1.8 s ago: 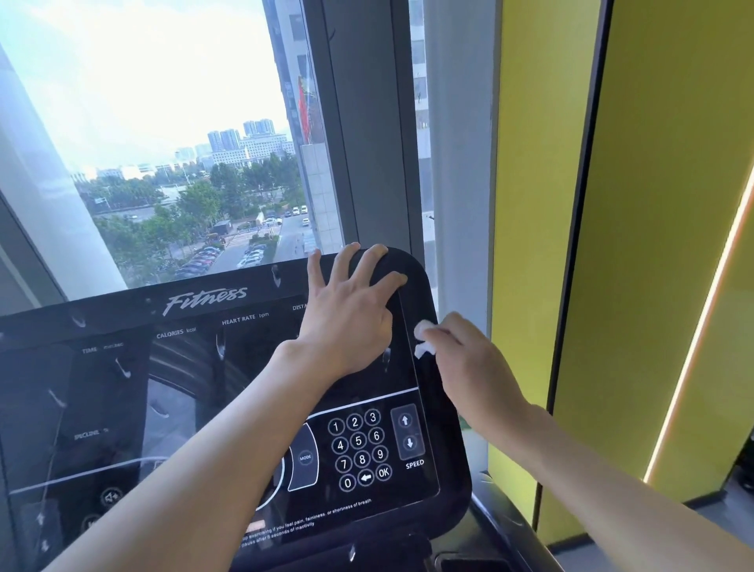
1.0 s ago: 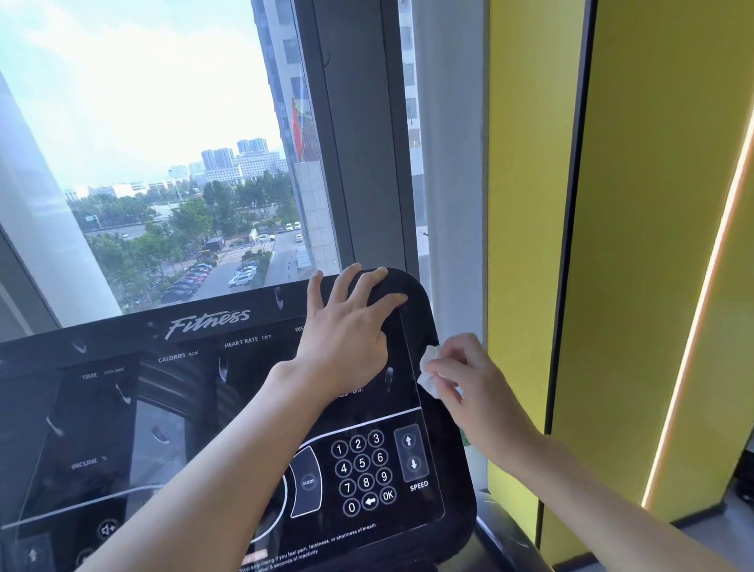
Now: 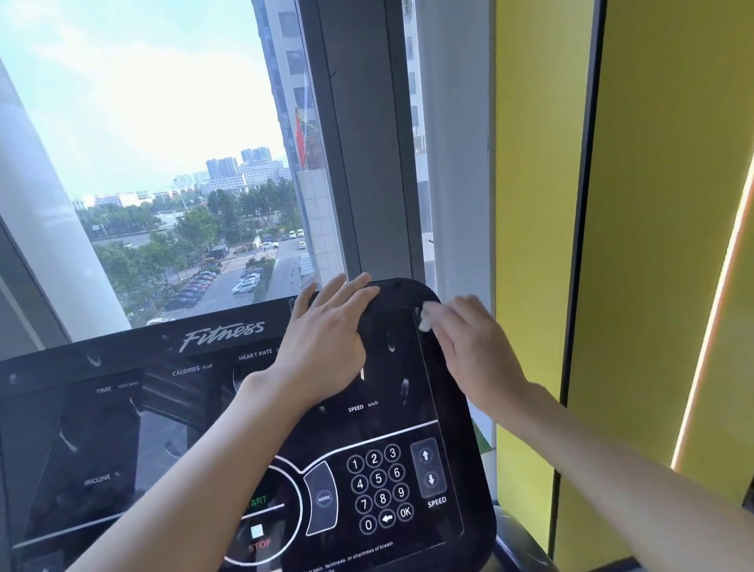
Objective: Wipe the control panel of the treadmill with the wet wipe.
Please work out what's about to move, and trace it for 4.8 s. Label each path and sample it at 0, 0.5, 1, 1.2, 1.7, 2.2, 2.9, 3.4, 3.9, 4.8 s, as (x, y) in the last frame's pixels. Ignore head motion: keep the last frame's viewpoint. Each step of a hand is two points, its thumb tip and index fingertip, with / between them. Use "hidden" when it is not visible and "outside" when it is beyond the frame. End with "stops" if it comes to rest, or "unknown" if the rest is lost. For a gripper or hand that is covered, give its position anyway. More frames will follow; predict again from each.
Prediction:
white wet wipe: (426, 317) (406, 314) (383, 303) (383, 291) (365, 282) (368, 288) (325, 316) (324, 293) (308, 301) (287, 302)
left hand: (341, 327)/(375, 274) (340, 328)/(375, 275) (325, 322)/(360, 274) (293, 322)/(318, 272) (294, 331)/(320, 276) (306, 323)/(314, 270) (308, 329)/(312, 297) (312, 310)/(314, 306) (298, 320)/(303, 311) (277, 321)/(282, 317)
right hand: (444, 328)/(429, 323) (421, 324)/(411, 320) (397, 312)/(385, 307) (395, 304)/(381, 298) (376, 294)/(364, 287) (378, 301)/(365, 296) (336, 317)/(315, 321) (376, 308)/(348, 258) (374, 311)/(348, 254) (344, 332)/(318, 265)

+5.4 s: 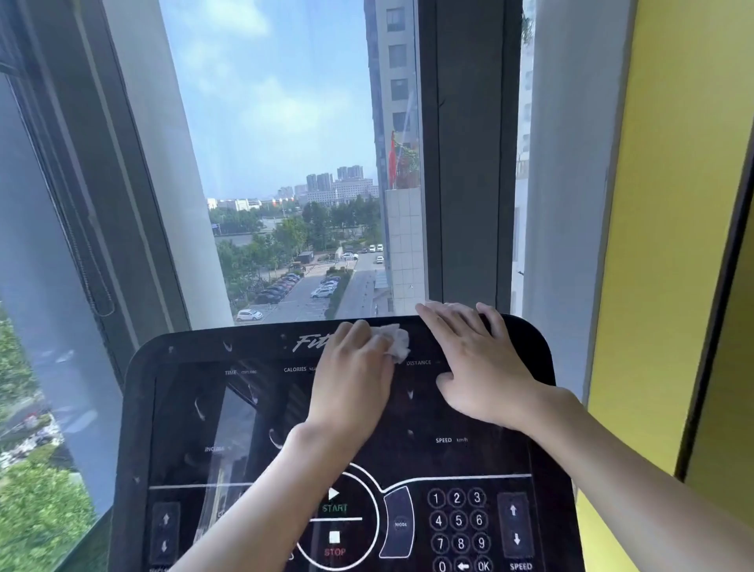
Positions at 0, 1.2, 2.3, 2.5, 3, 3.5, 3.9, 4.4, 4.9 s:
white wet wipe: (394, 342) (276, 331) (228, 331) (228, 336) (242, 346) (230, 348) (170, 333) (164, 343) (135, 353)
left hand: (377, 354)/(381, 355) (262, 342)/(274, 339) (212, 344)/(228, 329) (210, 347)/(227, 334) (233, 358)/(246, 347) (217, 361)/(234, 354) (157, 349)/(174, 338) (152, 360)/(168, 350) (126, 358)/(132, 349)
right hand: (441, 365)/(419, 297) (349, 364)/(321, 299) (305, 369)/(276, 304) (261, 360)/(272, 304) (254, 362)/(277, 309) (249, 364)/(247, 304) (239, 376)/(217, 307) (241, 376)/(216, 311) (136, 361)/(130, 343)

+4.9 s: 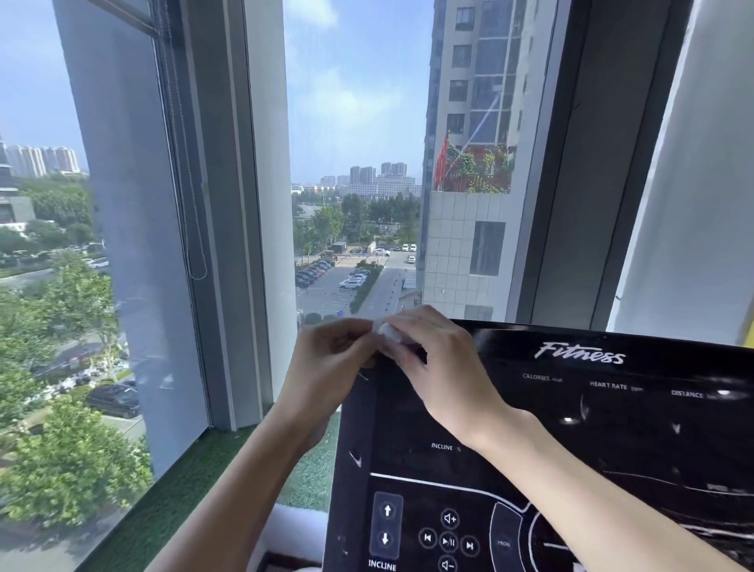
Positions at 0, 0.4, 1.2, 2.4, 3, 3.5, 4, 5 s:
white wet wipe: (388, 333) (355, 353) (366, 344) (350, 400) (343, 451) (356, 452) (361, 444) (347, 512)
left hand: (378, 336)/(392, 329) (314, 351)/(338, 334) (296, 373)/(337, 362) (294, 386)/(336, 374) (293, 396)/(335, 383) (294, 404)/(335, 393) (294, 419)/(333, 403) (288, 462)/(328, 445)
right hand: (386, 341)/(379, 321) (377, 366)/(358, 356) (384, 353)/(372, 352) (358, 440)/(346, 407) (360, 487)/(342, 456) (368, 497)/(347, 462) (381, 480)/(357, 452) (369, 555)/(344, 521)

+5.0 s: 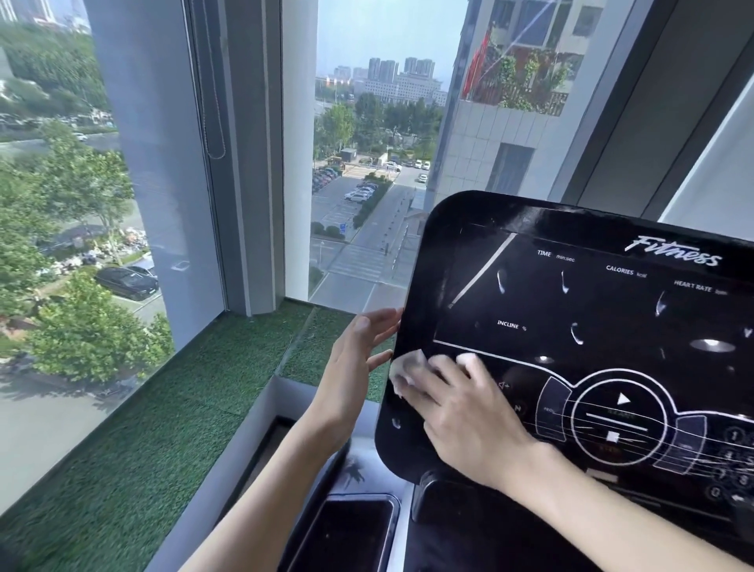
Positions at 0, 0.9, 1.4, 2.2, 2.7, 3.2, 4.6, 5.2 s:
white wet wipe: (408, 370) (391, 438) (409, 401) (424, 304) (449, 245) (483, 261) (490, 249) (514, 253)
left hand: (366, 318)/(398, 311) (363, 324)/(394, 318) (356, 324)/(391, 319) (360, 313)/(395, 314) (398, 263)/(424, 261) (461, 262)/(467, 266) (430, 273)/(470, 235) (434, 281)/(474, 253)
right hand: (429, 404)/(403, 378) (426, 455)/(400, 445) (426, 390)/(413, 391) (439, 314)/(425, 311) (469, 267)/(448, 250) (475, 263)/(488, 253) (505, 261)/(491, 251) (524, 265)/(515, 254)

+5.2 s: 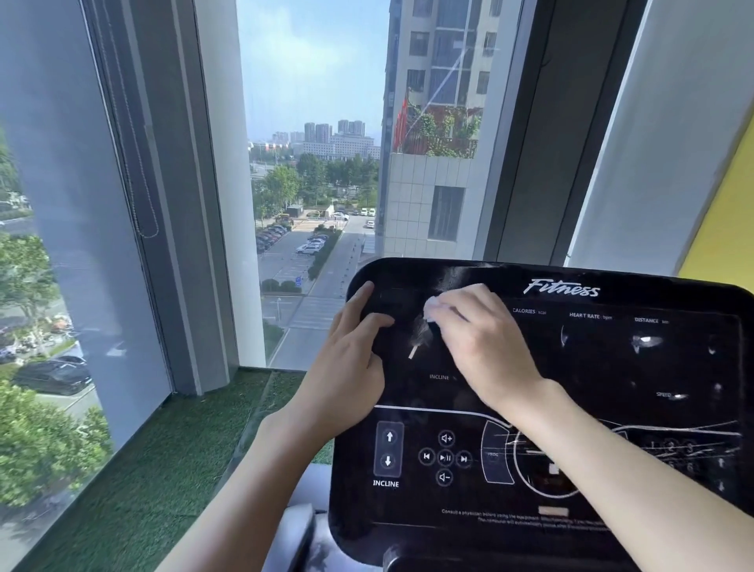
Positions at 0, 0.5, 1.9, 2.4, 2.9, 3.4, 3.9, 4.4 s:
white wet wipe: (432, 309) (422, 330) (426, 357) (475, 327) (493, 318) (479, 352) (488, 342) (516, 387)
left hand: (362, 348)/(395, 315) (385, 353)/(403, 318) (374, 348)/(407, 304) (431, 317)/(449, 278) (447, 344)/(446, 282) (446, 345)/(445, 282) (474, 401)/(503, 359) (509, 451)/(509, 398)
right hand: (444, 318)/(433, 310) (433, 339)/(427, 332) (434, 352)/(432, 357) (477, 334)/(476, 330) (496, 326)/(499, 320) (494, 352)/(480, 347) (510, 366)/(493, 352) (573, 287)/(549, 266)

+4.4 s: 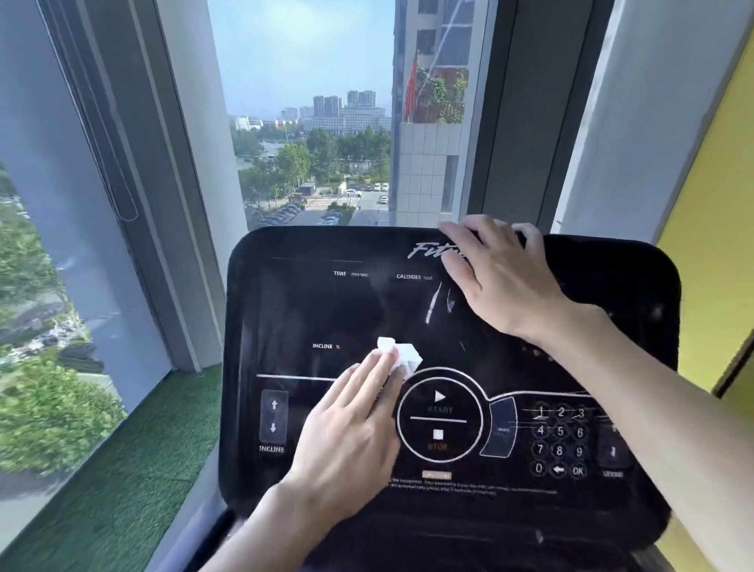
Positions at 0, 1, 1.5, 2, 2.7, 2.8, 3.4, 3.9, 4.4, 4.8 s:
white wet wipe: (401, 355) (379, 332) (404, 340) (409, 295) (471, 304) (440, 276) (440, 299) (460, 341) (446, 313) (460, 309)
left hand: (383, 418)/(394, 366) (388, 392)/(376, 343) (411, 400)/(397, 350) (429, 351)/(408, 304) (469, 363)/(455, 315) (447, 336)/(435, 287) (445, 358)/(431, 311) (455, 402)/(446, 354) (466, 371)/(442, 326) (475, 367)/(453, 321)
right hand: (448, 250)/(443, 229) (473, 276)/(454, 229) (478, 279)/(462, 228) (507, 280)/(491, 229) (534, 290)/(503, 228) (536, 293)/(506, 228) (536, 297)/(517, 224) (554, 294)/(531, 218) (571, 288)/(556, 217) (559, 287)/(555, 219)

